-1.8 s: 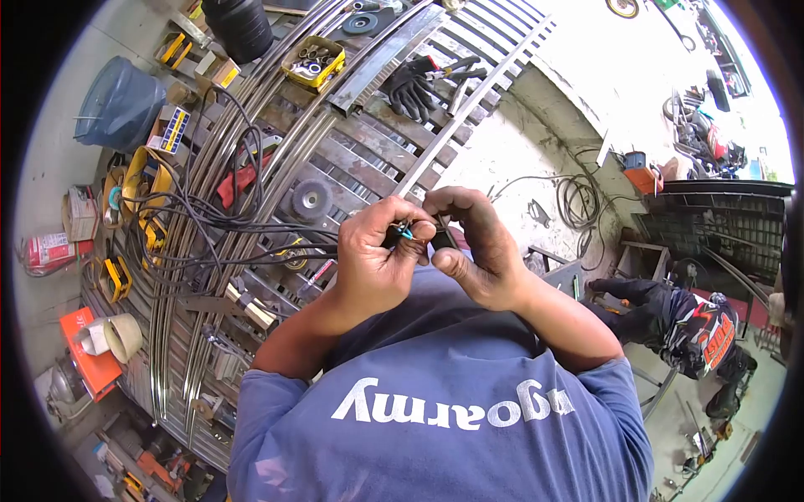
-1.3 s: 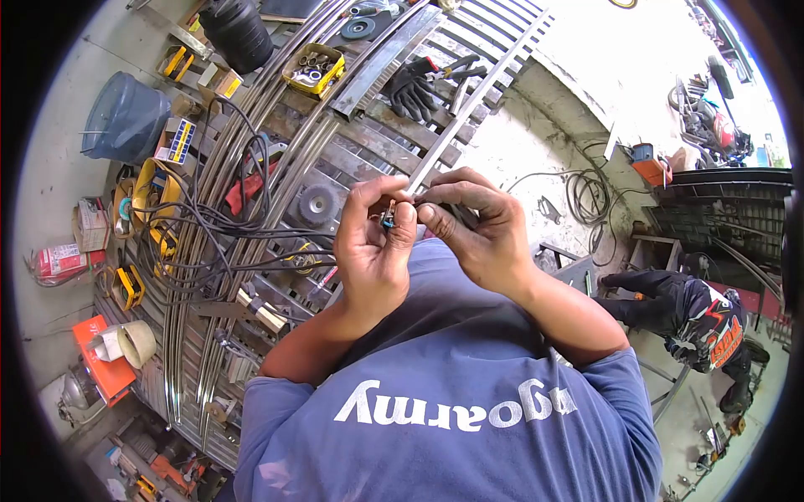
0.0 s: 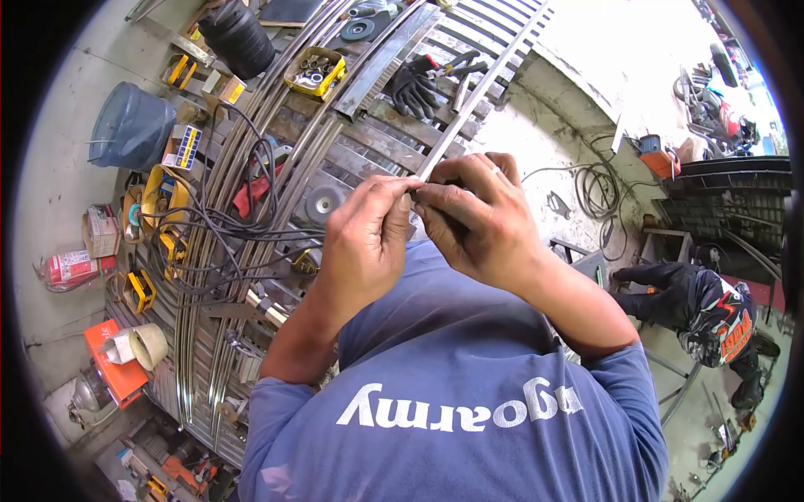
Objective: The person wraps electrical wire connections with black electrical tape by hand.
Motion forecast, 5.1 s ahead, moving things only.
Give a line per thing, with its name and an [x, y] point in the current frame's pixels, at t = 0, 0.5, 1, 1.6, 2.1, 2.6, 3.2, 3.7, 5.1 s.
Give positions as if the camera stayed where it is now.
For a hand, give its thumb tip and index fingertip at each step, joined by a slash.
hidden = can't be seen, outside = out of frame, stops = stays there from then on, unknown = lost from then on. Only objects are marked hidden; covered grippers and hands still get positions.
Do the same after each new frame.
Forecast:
roll of black electrical tape: [450, 223] [442, 209] [428, 215] [441, 222] [428, 211] [419, 214] [434, 197] [431, 197] [459, 211]
black cables with spliced wire ends: [404, 196] [399, 195] [388, 203] [380, 179] [385, 180] [382, 182] [393, 200] [395, 194] [399, 204]
left hand: [407, 194]/[418, 180] [398, 196]/[406, 191] [394, 196]/[386, 194] [382, 166]/[393, 173] [382, 169]/[389, 176] [388, 175]/[384, 178] [395, 185]/[411, 194] [396, 173]/[401, 182] [411, 211]/[403, 194]
right hand: [426, 217]/[424, 196] [424, 217]/[421, 186] [406, 223]/[405, 192] [424, 229]/[415, 189] [417, 209]/[407, 175] [402, 221]/[403, 195] [419, 197]/[418, 190] [417, 196]/[421, 188] [438, 214]/[442, 203]

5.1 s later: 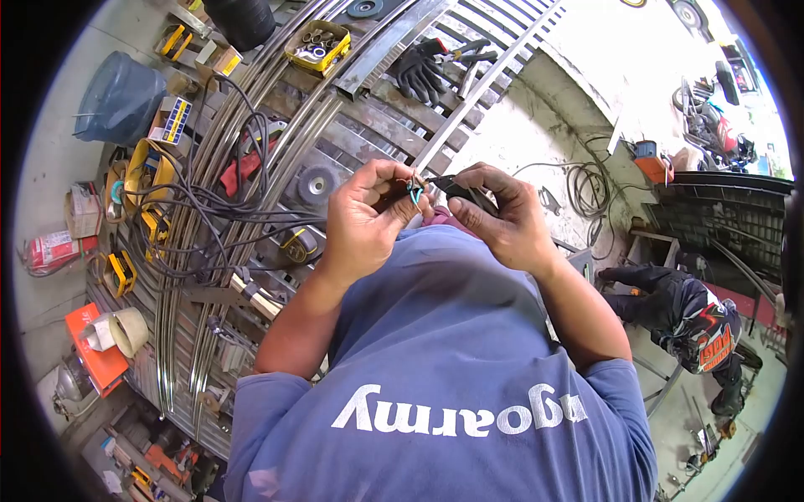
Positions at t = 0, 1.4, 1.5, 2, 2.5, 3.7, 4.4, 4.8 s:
roll of black electrical tape: [472, 201] [478, 229] [478, 230] [455, 216] [475, 214] [453, 147] [443, 159] [441, 210]
black cables with spliced wire ends: [410, 190] [419, 212] [421, 213] [423, 199] [427, 205] [434, 204] [431, 205] [413, 180]
left hand: [422, 197]/[414, 178] [433, 223]/[433, 209] [433, 224]/[436, 209] [424, 199]/[430, 193] [433, 205]/[436, 195] [439, 211]/[444, 200] [445, 206]/[446, 195] [424, 178]/[416, 167]
right hand: [451, 203]/[454, 191] [447, 231]/[445, 219] [446, 230]/[447, 215] [439, 232]/[442, 191] [453, 217]/[461, 191] [458, 162]/[446, 164] [442, 202]/[428, 180] [442, 240]/[448, 237]

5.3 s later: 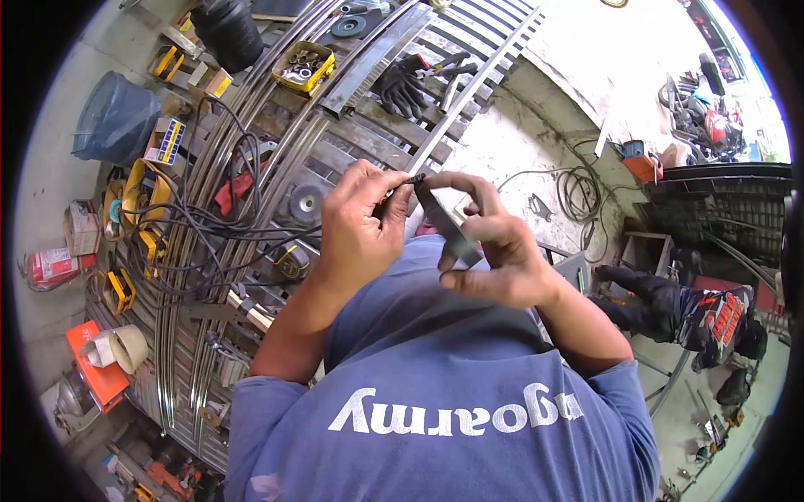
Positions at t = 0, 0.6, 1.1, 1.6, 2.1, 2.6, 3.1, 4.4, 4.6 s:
roll of black electrical tape: [460, 248] [423, 165] [420, 210] [420, 211] [441, 228] [445, 232] [428, 223] [414, 181] [413, 184]
black cables with spliced wire ends: [400, 188] [423, 209] [404, 184] [400, 198] [410, 208] [410, 206] [411, 197] [407, 228] [398, 216]
left hand: [406, 183]/[406, 171] [420, 210]/[423, 198] [406, 191]/[396, 171] [417, 194]/[411, 183] [424, 214]/[415, 197] [424, 213]/[418, 193] [409, 201]/[416, 211] [412, 232]/[416, 220] [400, 218]/[405, 204]
right hand: [448, 288]/[444, 264] [421, 185]/[417, 182] [416, 223]/[439, 222] [418, 230]/[419, 175] [437, 198]/[431, 204] [436, 195]/[435, 208] [424, 227]/[428, 194] [442, 169]/[418, 175] [425, 207]/[410, 201]

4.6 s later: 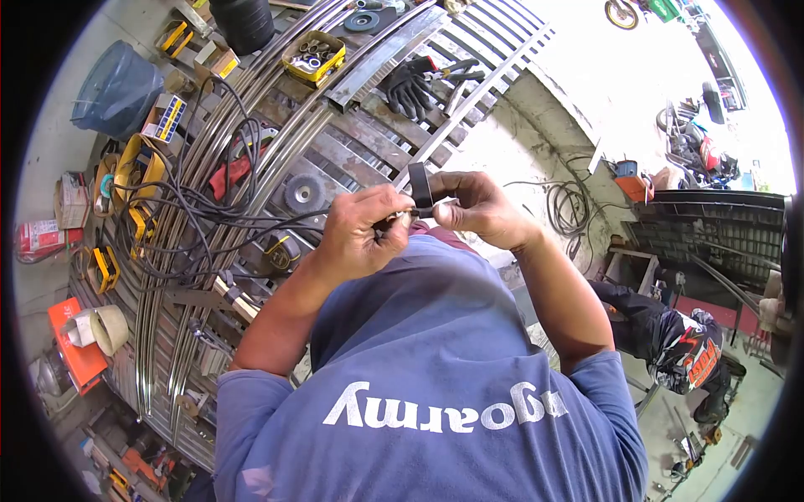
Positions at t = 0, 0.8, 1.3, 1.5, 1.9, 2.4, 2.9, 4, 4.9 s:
roll of black electrical tape: [420, 186] [437, 210] [440, 213] [447, 218] [436, 230] [422, 182] [414, 193] [433, 207] [410, 166]
black cables with spliced wire ends: [402, 216] [407, 206] [399, 195] [397, 193] [395, 191] [413, 207] [384, 188] [397, 183] [384, 197]
left hand: [404, 218]/[410, 204] [422, 204]/[425, 191] [414, 189]/[411, 194] [414, 188]/[410, 191] [402, 192]/[396, 188] [413, 220]/[415, 212] [398, 189]/[388, 180] [404, 181]/[397, 176] [395, 199]/[391, 187]
right hand: [431, 209]/[413, 202] [431, 224]/[442, 222] [446, 243]/[438, 219] [428, 238]/[434, 210] [439, 240]/[430, 221] [409, 179]/[435, 187] [409, 193]/[393, 177] [427, 222]/[423, 185] [410, 191]/[430, 177]

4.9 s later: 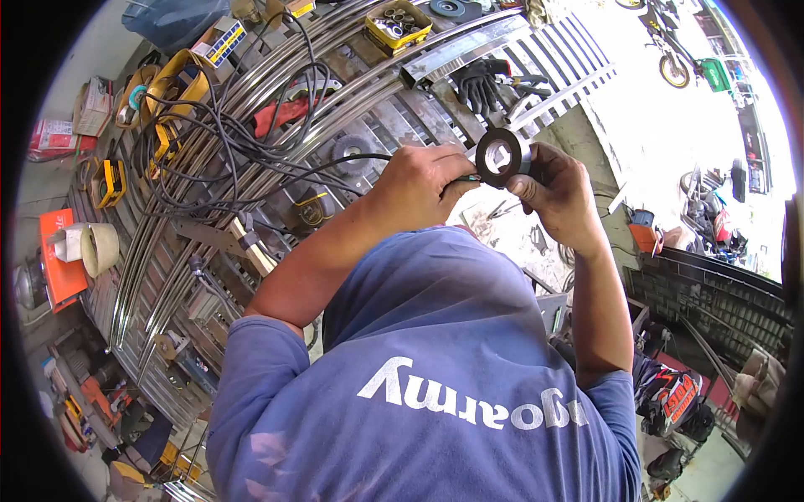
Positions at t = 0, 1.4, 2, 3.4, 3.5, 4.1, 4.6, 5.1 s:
roll of black electrical tape: [501, 158] [512, 197] [508, 198] [506, 191] [507, 189] [526, 200] [526, 189] [511, 208]
black cables with spliced wire ends: [462, 179] [481, 177] [477, 169] [480, 158] [485, 159] [495, 205] [486, 206] [481, 222]
left hand: [472, 185]/[472, 172] [491, 180]/[489, 172] [499, 167]/[495, 162] [491, 161]/[485, 156] [492, 161]/[488, 152] [484, 212]/[492, 206] [488, 212]/[493, 202] [487, 234]/[489, 226]
right hand: [501, 181]/[512, 174] [492, 188]/[493, 175] [494, 201]/[499, 182] [504, 207]/[501, 176] [514, 196]/[505, 183] [541, 154]/[517, 199] [545, 204]/[530, 153] [519, 213]/[516, 188]

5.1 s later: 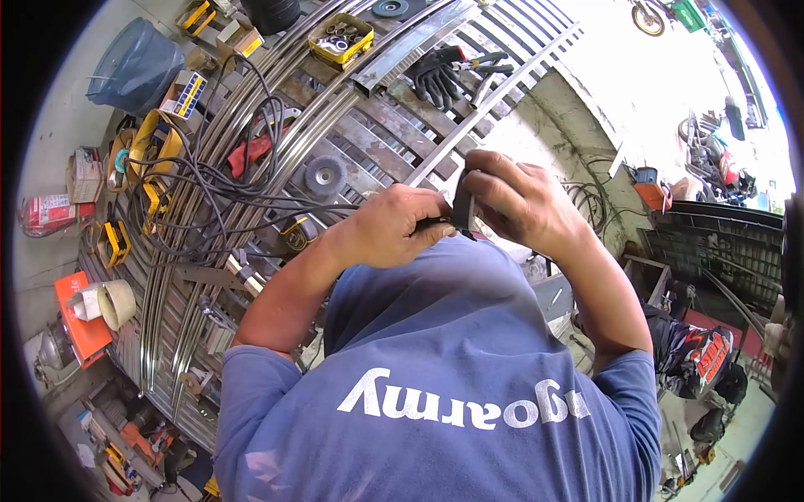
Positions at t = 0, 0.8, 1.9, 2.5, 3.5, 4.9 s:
roll of black electrical tape: [464, 201] [458, 224] [471, 195] [452, 147] [390, 166] [329, 157]
black cables with spliced wire ends: [440, 221] [441, 202] [437, 175] [402, 147] [333, 168] [272, 150]
left hand: [448, 232]/[450, 223] [431, 210]/[440, 194] [467, 170]/[450, 168] [415, 153]/[390, 135] [338, 170]/[319, 146] [273, 152]/[264, 147]
right hand: [477, 204]/[462, 180] [456, 219]/[462, 226] [460, 172]/[461, 168] [420, 107]/[414, 118] [339, 139]/[344, 155] [369, 205]/[333, 155]

